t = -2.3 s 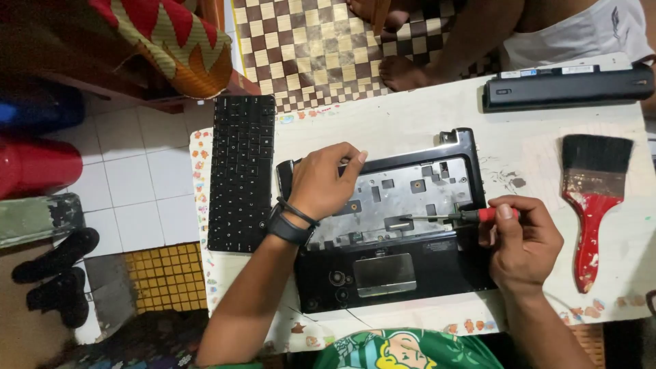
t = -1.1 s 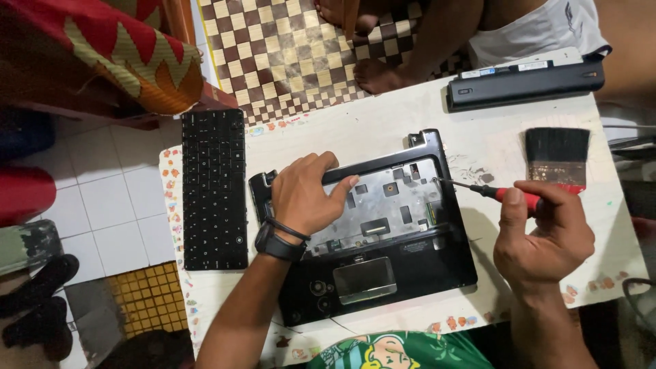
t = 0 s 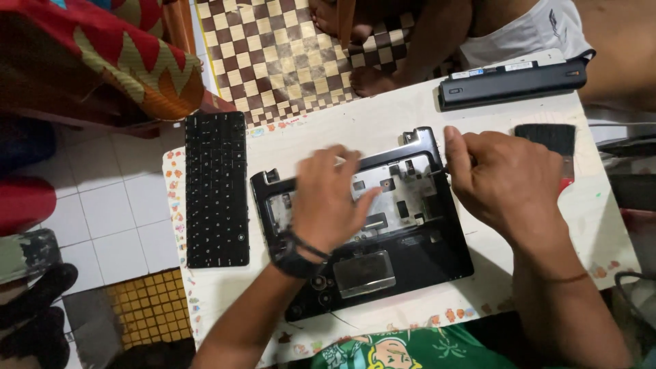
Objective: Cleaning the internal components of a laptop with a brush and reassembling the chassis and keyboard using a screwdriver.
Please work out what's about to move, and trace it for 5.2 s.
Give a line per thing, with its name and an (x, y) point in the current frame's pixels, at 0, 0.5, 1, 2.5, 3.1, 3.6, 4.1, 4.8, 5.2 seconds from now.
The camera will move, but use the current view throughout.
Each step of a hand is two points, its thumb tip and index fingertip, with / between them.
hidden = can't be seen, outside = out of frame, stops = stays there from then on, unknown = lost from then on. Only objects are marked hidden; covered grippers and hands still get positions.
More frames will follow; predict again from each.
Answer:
left hand: (382, 191)/(362, 158) (424, 172)/(442, 169) (432, 178)/(440, 173) (433, 176)/(445, 173) (417, 193)/(454, 160) (414, 188)/(449, 160) (379, 186)/(398, 167) (423, 178)/(451, 157) (434, 172)/(444, 165)
right hand: (450, 131)/(472, 176) (446, 180)/(447, 160) (449, 185)/(453, 141) (448, 175)/(455, 171) (475, 152)/(499, 49) (391, 156)/(400, 66) (394, 138)/(407, 74) (382, 154)/(388, 82) (453, 175)/(443, 161)

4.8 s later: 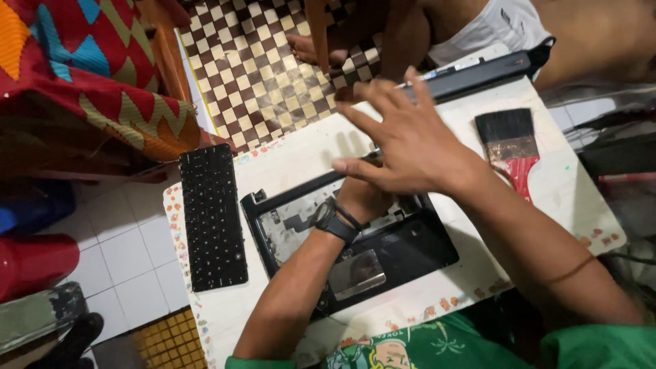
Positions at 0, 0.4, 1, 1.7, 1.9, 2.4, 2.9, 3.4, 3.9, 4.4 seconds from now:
red-handled screwdriver: hidden hidden (406, 170) (427, 175) (426, 173) (424, 174) (436, 172) (428, 185) (392, 222) (387, 223)
left hand: (394, 182)/(413, 158) (400, 174)/(408, 167) (410, 186)/(407, 181) (275, 167)/(306, 122) (294, 185)/(307, 148) (265, 222)/(277, 190) (271, 221)/(275, 198) (296, 221)/(294, 202) (330, 246)/(328, 234) (321, 244)/(323, 237)
right hand: (334, 165)/(334, 103) (407, 174)/(399, 163) (393, 194)/(403, 165) (435, 180)/(441, 168) (436, 178)/(440, 162) (433, 176)/(439, 167) (451, 175)/(457, 159) (446, 187)/(449, 171) (417, 222)/(413, 203) (414, 227)/(409, 206)

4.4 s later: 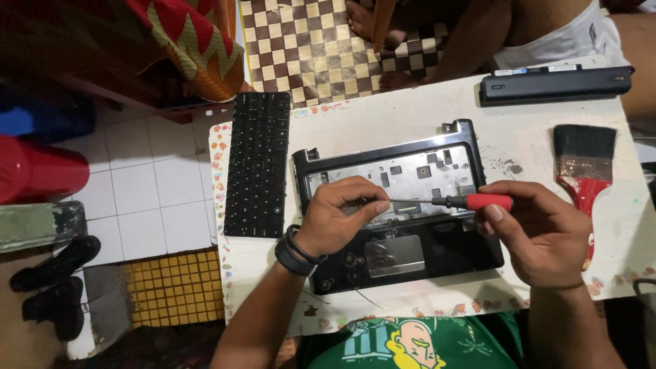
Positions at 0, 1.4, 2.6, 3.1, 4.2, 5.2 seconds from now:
red-handled screwdriver: (458, 202) (454, 203) (451, 195) (455, 208) (443, 221) (429, 219)
left hand: (386, 207)/(388, 200) (382, 205)/(385, 203) (372, 180)/(368, 191) (377, 194)/(374, 199) (344, 181)/(349, 188) (352, 190)/(356, 202)
right hand: (490, 211)/(487, 190) (486, 208)/(488, 188) (477, 192)/(479, 183) (482, 203)/(483, 192) (467, 225)/(471, 210) (453, 232)/(460, 215)

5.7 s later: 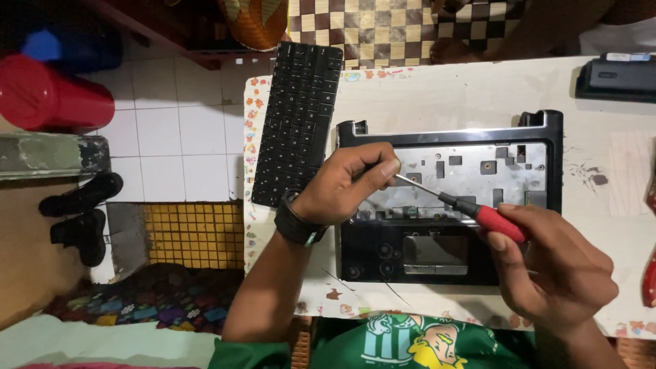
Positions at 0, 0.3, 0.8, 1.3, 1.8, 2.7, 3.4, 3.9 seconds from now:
red-handled screwdriver: (466, 207) (471, 200) (473, 187) (448, 184) (439, 172) (428, 172) stops
left hand: (392, 166)/(389, 185) (387, 159)/(406, 173) (402, 158)/(402, 158) (405, 165)/(405, 161) (430, 187)/(431, 169) (428, 188)/(432, 164) (429, 195)/(438, 164) (431, 194)/(433, 170)
right hand: (495, 231)/(507, 209) (498, 224)/(511, 199) (485, 196)/(493, 177) (456, 191)/(460, 180) (429, 185)/(450, 160) (419, 199)/(438, 153) (423, 182)/(441, 177) (416, 181)/(451, 167)

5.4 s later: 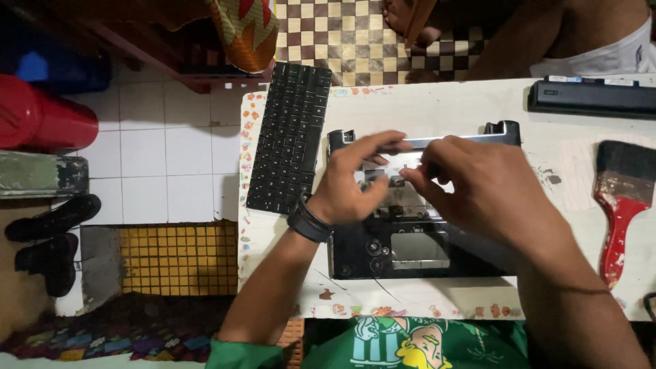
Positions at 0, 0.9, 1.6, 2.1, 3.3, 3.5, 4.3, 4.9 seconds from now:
red-handled screwdriver: (421, 170) (574, 169) (568, 175) (574, 178) (535, 210) (534, 209) (532, 217) (547, 236)
left hand: (387, 178)/(401, 134) (370, 155)/(385, 140) (380, 152)/(388, 138) (347, 127)/(350, 110) (342, 225)/(330, 204) (342, 226)/(329, 204) (355, 243)/(333, 230) (368, 288)/(325, 230)
right hand: (411, 177)/(425, 170) (609, 180)/(607, 179) (609, 174)/(581, 182) (608, 181)/(594, 190) (495, 203)/(534, 223) (495, 202)/(533, 221) (499, 208)/(532, 231) (508, 226)/(530, 245)

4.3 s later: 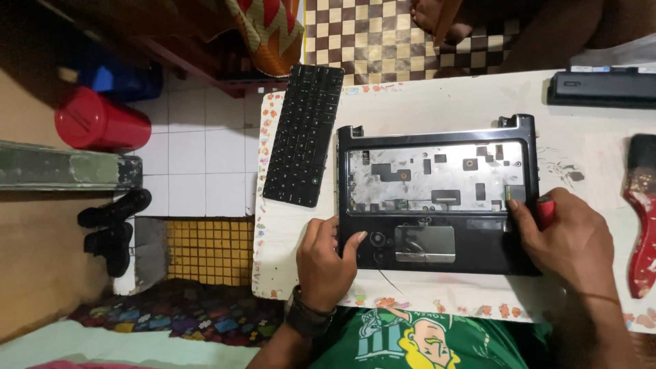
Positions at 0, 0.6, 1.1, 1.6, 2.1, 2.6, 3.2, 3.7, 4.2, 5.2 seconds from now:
red-handled screwdriver: (545, 213) (559, 233) (552, 235) (560, 240) (583, 217) (571, 207) (575, 223) stops
red-handled paintbrush: (642, 203) (642, 203) (642, 203) (642, 203) (642, 203) (642, 203) outside (597, 184) (497, 196) (439, 204)
left hand: (361, 234)/(341, 221) (373, 279)/(334, 221) (373, 271)/(335, 221) (372, 274)/(338, 223) (367, 271)/(334, 220) (347, 221)/(327, 191) (321, 202)/(283, 180) (329, 203)/(288, 179) (331, 202)/(292, 177) (331, 201)/(293, 177)
right hand: (513, 205)/(551, 230) (521, 223)/(547, 244) (514, 230)/(549, 244) (523, 234)/(550, 247) (562, 217)/(581, 182) (551, 208)/(564, 181) (631, 219)/outside (588, 226)/(602, 185) (515, 238)/(506, 193) (476, 244)/(443, 216)

